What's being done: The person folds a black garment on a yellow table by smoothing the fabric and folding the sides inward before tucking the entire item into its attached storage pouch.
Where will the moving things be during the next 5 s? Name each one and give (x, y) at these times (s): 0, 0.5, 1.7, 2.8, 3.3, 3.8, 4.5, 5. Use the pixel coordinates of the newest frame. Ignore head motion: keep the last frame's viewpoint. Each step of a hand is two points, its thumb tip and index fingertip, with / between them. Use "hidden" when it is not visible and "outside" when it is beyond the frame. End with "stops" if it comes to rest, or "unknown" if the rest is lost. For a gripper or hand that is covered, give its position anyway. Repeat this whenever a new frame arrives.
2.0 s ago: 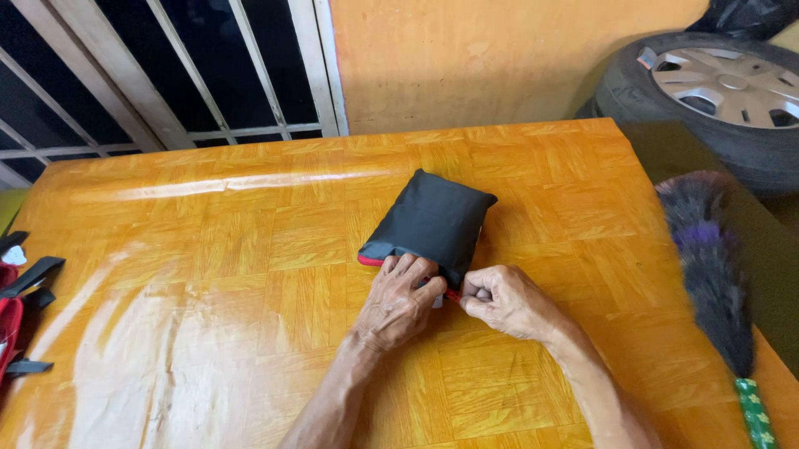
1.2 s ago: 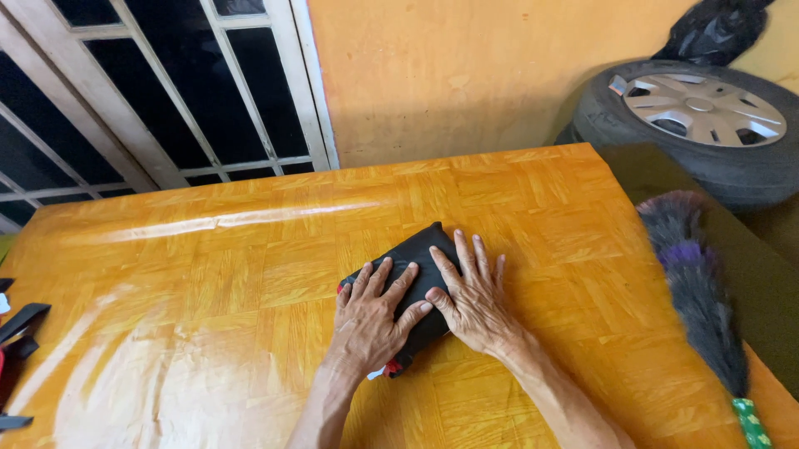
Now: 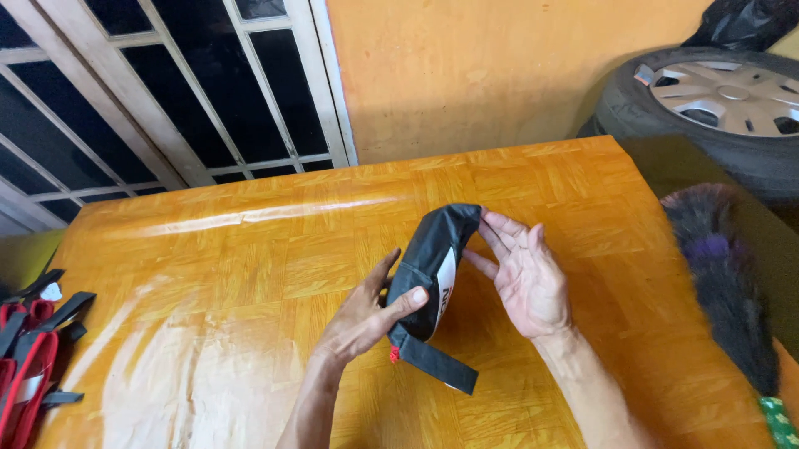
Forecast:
black pouch with red zipper: (431, 272) (473, 321) (443, 329) (415, 313) (435, 307) (424, 313) (427, 304) (427, 325)
left hand: (429, 292)/(398, 252) (448, 288)/(438, 284) (445, 281)/(404, 228) (388, 255)/(380, 251) (428, 263)/(394, 260) (384, 248)/(395, 277) (415, 258)/(390, 273) (380, 280)/(369, 253)
right hand: (541, 223)/(488, 212) (462, 260)/(490, 226) (451, 256)/(455, 273) (397, 323)/(421, 252) (429, 292)/(433, 263) (399, 326)/(444, 251) (412, 321)/(465, 248) (452, 304)/(421, 310)

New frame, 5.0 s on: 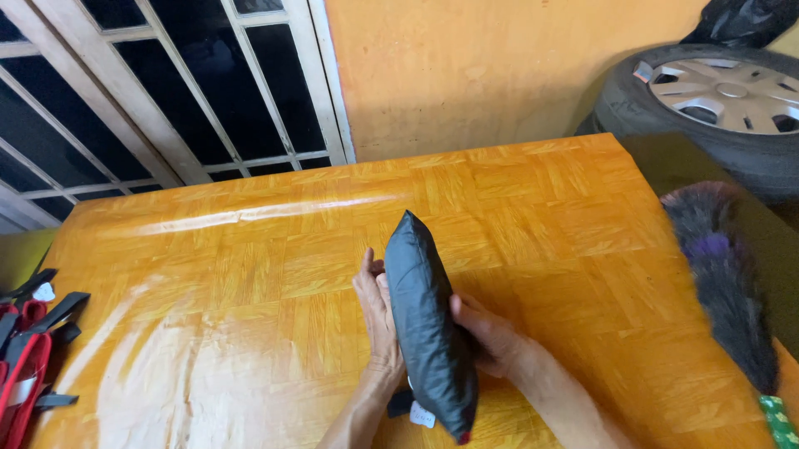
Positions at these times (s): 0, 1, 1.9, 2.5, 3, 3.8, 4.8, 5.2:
black pouch with red zipper: (427, 324) (429, 322) (437, 319) (426, 322) (424, 316) (440, 331) (432, 298) (436, 299)
left hand: (380, 278)/(368, 251) (422, 267)/(402, 270) (420, 266)/(410, 271) (438, 301)/(428, 258) (431, 284)/(421, 257) (433, 274)/(419, 275) (425, 279)/(417, 280) (427, 288)/(419, 284)
right hand: (452, 303)/(421, 309) (449, 262)/(451, 276) (460, 248)/(464, 281) (412, 309)/(419, 263) (409, 296)/(421, 251) (448, 248)/(453, 277) (456, 259)/(469, 274) (450, 230)/(436, 264)

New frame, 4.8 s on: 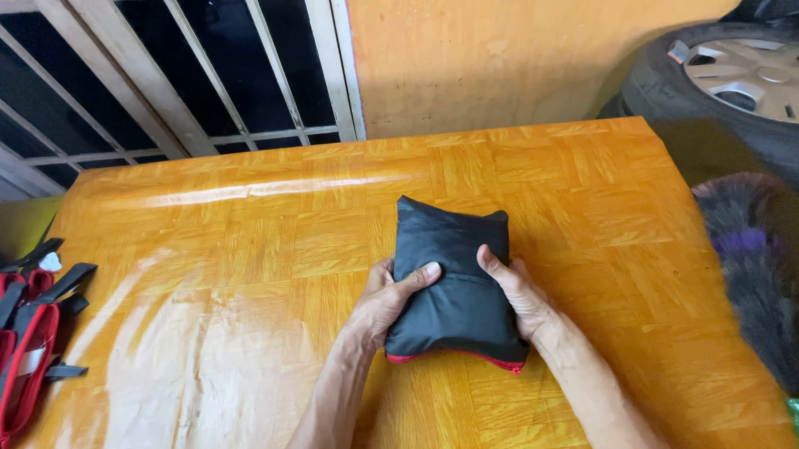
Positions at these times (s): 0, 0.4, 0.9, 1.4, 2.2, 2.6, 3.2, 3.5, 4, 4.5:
black pouch with red zipper: (452, 284) (457, 286) (464, 323) (437, 296) (436, 289) (451, 318) (430, 292) (426, 292) (423, 304) (382, 347)
left hand: (447, 265)/(436, 265) (448, 274)/(438, 269) (450, 283)/(448, 274) (417, 242)/(393, 250) (357, 228)/(413, 244) (414, 251)/(414, 276) (390, 240)/(397, 267) (383, 248)/(348, 237) (426, 281)/(392, 254) (430, 291)/(396, 268)
right hand: (479, 245)/(489, 260) (477, 215)/(456, 249) (474, 222)/(445, 258) (450, 265)/(466, 283) (459, 284)/(459, 255) (469, 237)/(463, 268) (438, 293)/(444, 259) (448, 286)/(457, 223) (424, 312)/(438, 245) (425, 299)/(419, 276)

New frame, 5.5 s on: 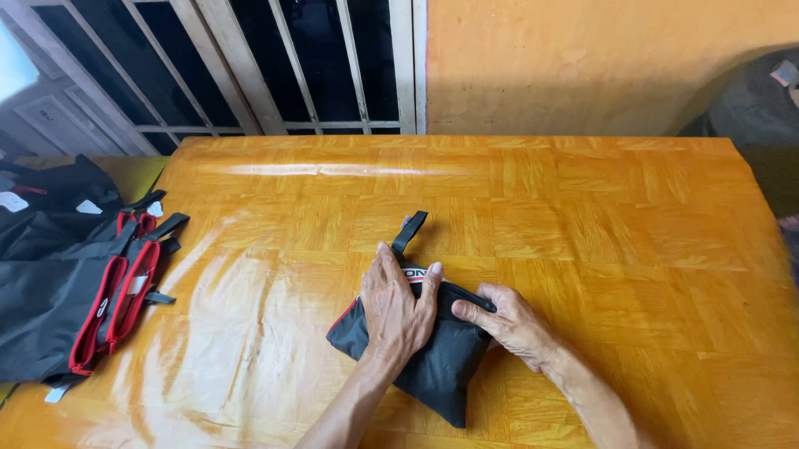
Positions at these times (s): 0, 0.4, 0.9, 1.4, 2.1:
black pouch with red zipper: (416, 339) (413, 338) (405, 352) (428, 365) (397, 334)
left hand: (437, 267)/(382, 245) (393, 252)/(364, 240) (396, 285)/(389, 286) (429, 299)/(407, 290) (412, 356)/(373, 324)
right hand: (454, 306)/(473, 319) (445, 319)/(438, 302) (437, 336)/(427, 312) (429, 354)/(435, 322) (421, 335)/(431, 313)

